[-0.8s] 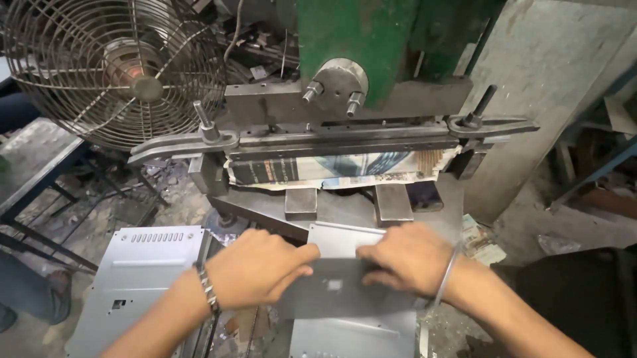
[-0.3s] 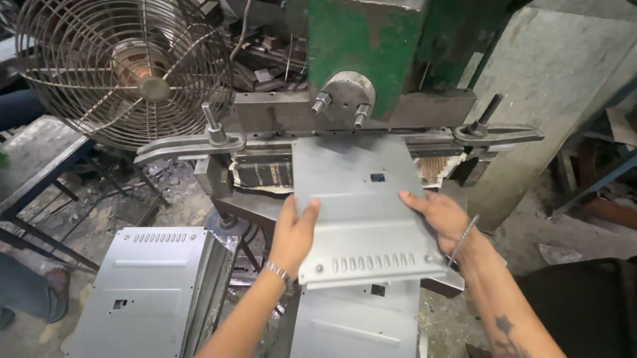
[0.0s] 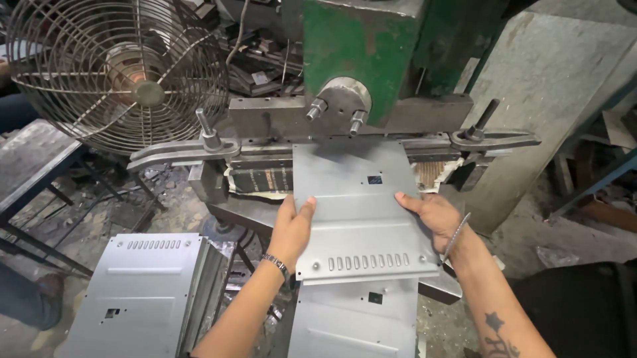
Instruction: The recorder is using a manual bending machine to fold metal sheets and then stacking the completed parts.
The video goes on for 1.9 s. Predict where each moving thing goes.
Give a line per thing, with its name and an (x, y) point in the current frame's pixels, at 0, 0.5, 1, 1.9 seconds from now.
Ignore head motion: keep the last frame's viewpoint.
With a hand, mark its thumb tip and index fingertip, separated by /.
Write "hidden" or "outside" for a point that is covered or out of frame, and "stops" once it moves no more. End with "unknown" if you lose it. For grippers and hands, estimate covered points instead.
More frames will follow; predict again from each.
gray vented metal sheet: (360, 209) (361, 210) (360, 211) (351, 304)
left hand: (312, 198)/(307, 196) (312, 198)/(306, 194) (315, 206)/(310, 201) (306, 293)/(311, 290)
right hand: (399, 195)/(394, 200) (398, 196)/(395, 206) (400, 202)/(397, 202) (398, 309)/(394, 317)

